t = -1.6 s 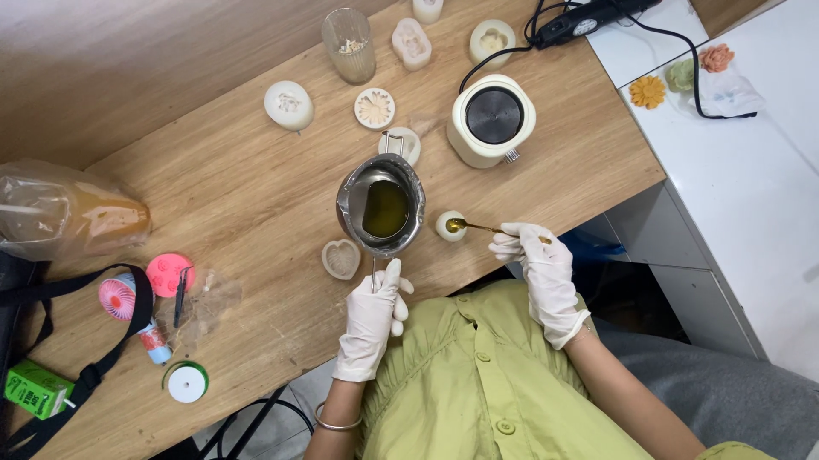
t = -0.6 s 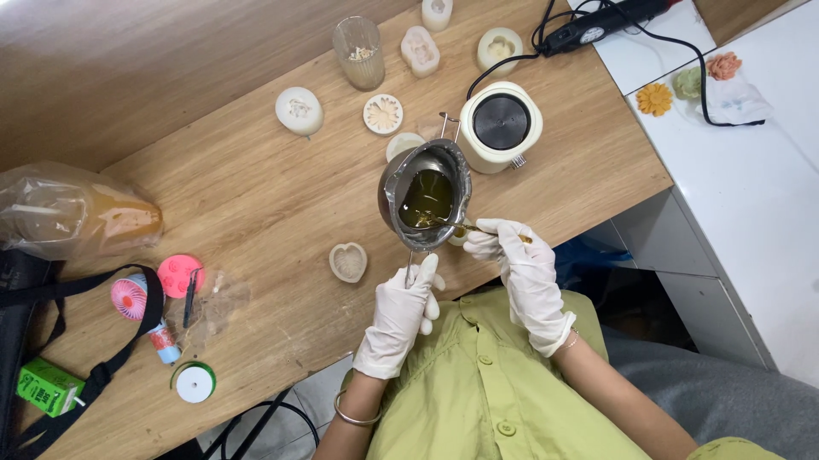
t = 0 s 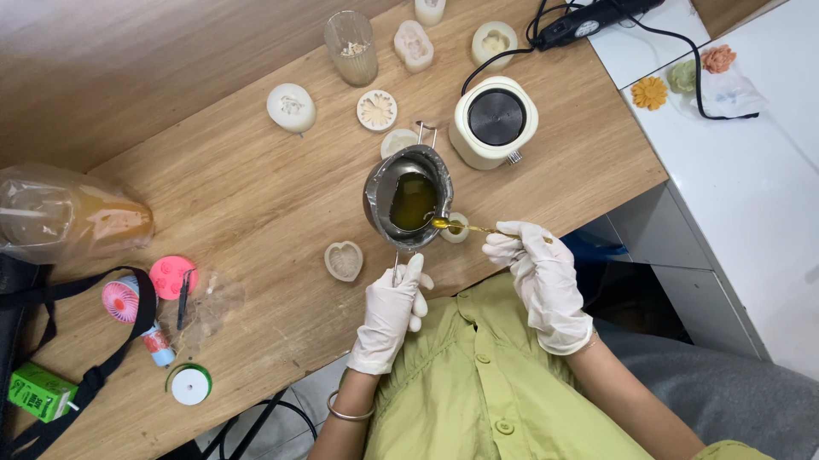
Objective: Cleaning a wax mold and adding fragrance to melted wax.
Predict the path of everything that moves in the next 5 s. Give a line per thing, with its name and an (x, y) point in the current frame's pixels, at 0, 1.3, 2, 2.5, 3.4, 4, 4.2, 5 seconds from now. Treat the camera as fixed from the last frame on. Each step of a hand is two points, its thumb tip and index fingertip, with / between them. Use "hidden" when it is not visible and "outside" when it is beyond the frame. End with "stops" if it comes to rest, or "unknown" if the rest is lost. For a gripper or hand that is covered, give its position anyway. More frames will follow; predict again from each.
steel wax melting pot: (408, 197) (424, 199) (397, 203) (377, 206) (413, 196) (400, 199) (380, 199) (387, 197)
small gold spoon: (486, 230) (465, 228) (488, 233) (487, 238) (461, 228) (481, 231) (494, 237) (480, 238)
left hand: (419, 259)/(428, 287) (431, 266)/(437, 293) (410, 264)/(419, 291) (391, 265)/(403, 291) (422, 261)/(431, 288) (411, 260)/(420, 287) (395, 259)/(406, 285) (400, 259)/(414, 285)
right hand: (532, 227)/(505, 228) (502, 228)/(479, 225) (533, 232)/(505, 231) (508, 250)/(497, 242) (494, 225)/(472, 224) (524, 229)/(498, 229) (537, 235)/(511, 234) (500, 266)/(490, 249)

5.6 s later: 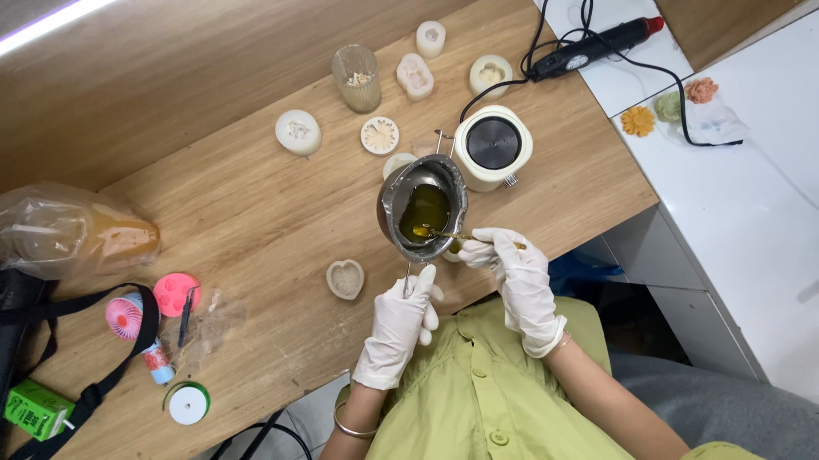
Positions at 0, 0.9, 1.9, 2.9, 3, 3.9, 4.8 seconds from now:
steel wax melting pot: (422, 207) (382, 206) (428, 199) (391, 209) (388, 207) (417, 208) (405, 211)
small gold spoon: (467, 238) (500, 247) (472, 231) (502, 247) (498, 243) (463, 236) (496, 249)
left hand: (430, 272)/(437, 299) (396, 264)/(407, 291) (434, 263)/(442, 290) (402, 265)/(413, 290) (399, 265)/(410, 290) (422, 270)/(430, 299) (411, 270)/(420, 296)
right hand: (502, 235)/(480, 235) (529, 250)/(512, 248) (507, 228)/(484, 228) (537, 245)/(516, 245) (529, 246)/(511, 245) (505, 235)/(477, 233) (542, 249)/(511, 248)

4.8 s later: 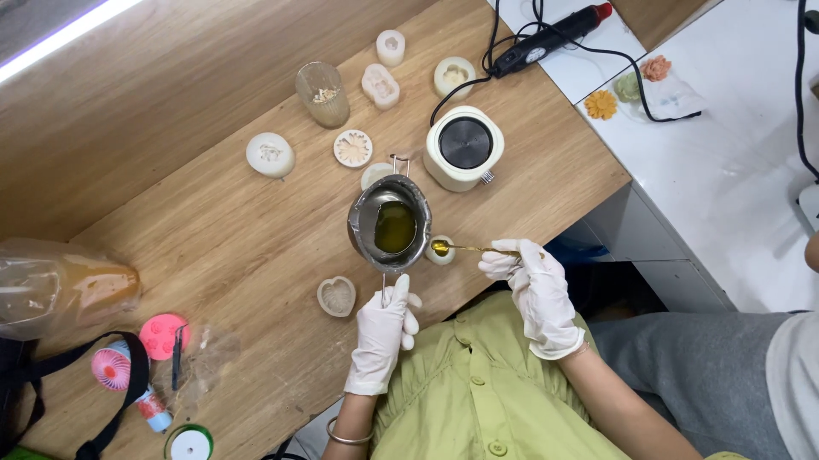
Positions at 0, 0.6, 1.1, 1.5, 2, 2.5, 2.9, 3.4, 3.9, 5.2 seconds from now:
steel wax melting pot: (389, 224) (375, 231) (396, 230) (407, 227) (394, 229) (361, 233) (369, 233) (409, 215) (417, 216) (389, 214)
small gold spoon: (484, 249) (463, 262) (464, 250) (458, 250) (470, 247) (487, 251) (467, 263) (453, 245) (463, 242) (460, 242)
left hand: (403, 281)/(416, 306) (392, 288)/(406, 312) (411, 290)/(426, 316) (420, 289)/(432, 316) (410, 287)/(423, 314) (381, 287)/(397, 310) (387, 287)/(404, 312) (423, 277)/(436, 305) (429, 276)/(440, 303) (408, 274)/(421, 298)
right hand: (528, 242)/(498, 246) (484, 279)/(475, 266) (505, 247)/(479, 246) (495, 241)/(470, 246) (515, 236)/(487, 243) (523, 244)/(501, 248) (487, 284)/(477, 268) (489, 239)/(466, 239) (504, 234)/(478, 238) (487, 249)/(470, 242)

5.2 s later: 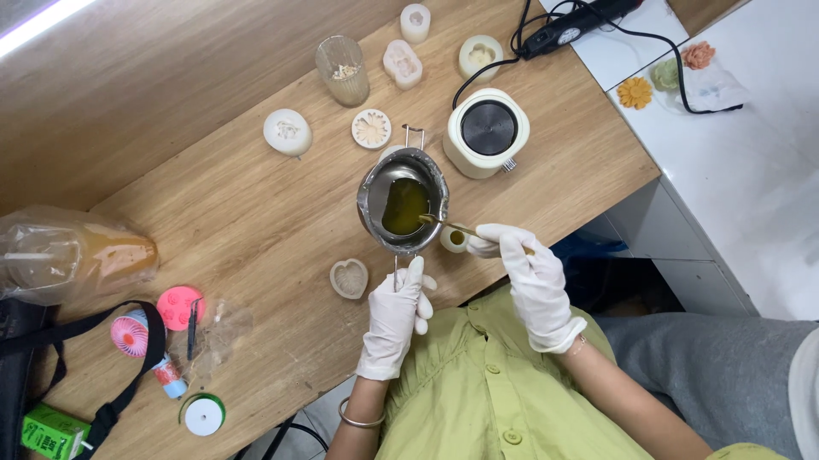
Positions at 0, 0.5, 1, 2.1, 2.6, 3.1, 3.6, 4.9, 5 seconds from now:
steel wax melting pot: (402, 201) (414, 200) (412, 200) (392, 205) (417, 202) (411, 203) (386, 213) (426, 202) (424, 203)
small gold spoon: (473, 233) (464, 226) (480, 225) (489, 241) (468, 228) (475, 228) (496, 238) (476, 230) (480, 230)
left hand: (418, 262)/(430, 287) (428, 263)/(441, 288) (427, 262)/(438, 289) (407, 267)/(419, 291) (429, 265)/(438, 291) (425, 265)/(434, 291) (403, 268)/(414, 293) (438, 267)/(449, 293) (437, 266)/(447, 293)
right hand: (500, 241)/(483, 233) (502, 220)/(479, 221) (527, 216)/(496, 220) (514, 267)/(502, 253) (502, 219)/(478, 223) (518, 219)/(491, 223) (533, 235)/(512, 238) (520, 223)/(491, 226) (526, 223)/(496, 227)

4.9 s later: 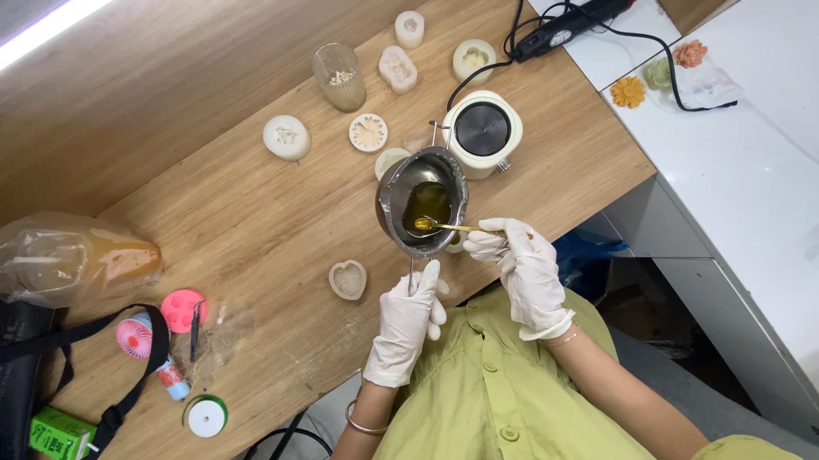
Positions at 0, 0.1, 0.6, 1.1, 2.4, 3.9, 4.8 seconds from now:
steel wax melting pot: (421, 202) (419, 202) (385, 212) (382, 212) (393, 208) (414, 209) (384, 223)
small gold spoon: (471, 229) (475, 229) (496, 234) (471, 251) (491, 234) (477, 227) (473, 242)
left hand: (434, 266)/(445, 292) (433, 266)/(443, 292) (402, 267)/(415, 292) (398, 267)/(413, 291) (411, 268)/(423, 294) (443, 273)/(460, 298) (399, 285)/(412, 312)
right hand: (514, 222)/(487, 225) (521, 221)/(491, 225) (535, 230)/(511, 233) (485, 272)/(478, 257) (533, 228)/(506, 231) (519, 217)/(490, 219) (518, 239)/(490, 239)

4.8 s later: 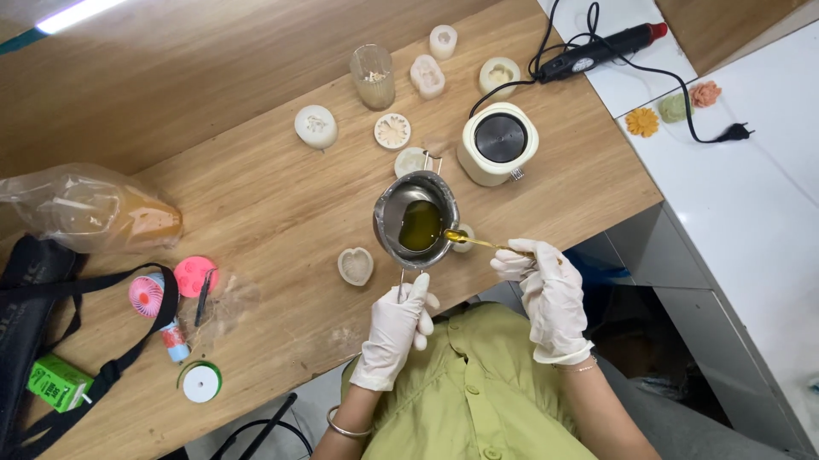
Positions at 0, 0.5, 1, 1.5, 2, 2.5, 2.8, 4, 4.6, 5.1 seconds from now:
steel wax melting pot: (416, 220) (370, 221) (392, 212) (432, 217) (426, 217) (394, 216) (397, 214) (430, 210) (404, 212) (410, 209)
small gold spoon: (499, 247) (495, 249) (483, 252) (469, 254) (487, 255) (501, 250) (481, 251) (476, 247) (502, 248) (487, 243)
left hand: (425, 280)/(433, 309) (381, 276)/(391, 302) (396, 272)/(404, 299) (427, 279)/(429, 305) (425, 277)/(430, 305) (402, 269)/(411, 296) (402, 269)/(412, 296) (430, 269)/(432, 296) (416, 269)/(427, 293) (423, 267)/(433, 292)
right hand: (543, 246)/(515, 245) (523, 256)/(508, 251) (492, 277)/(490, 262) (502, 258)/(482, 254) (526, 257)/(503, 255) (526, 255)/(510, 251) (491, 277)/(490, 260) (517, 252)/(492, 246) (535, 253)/(515, 250) (499, 269)/(494, 251)

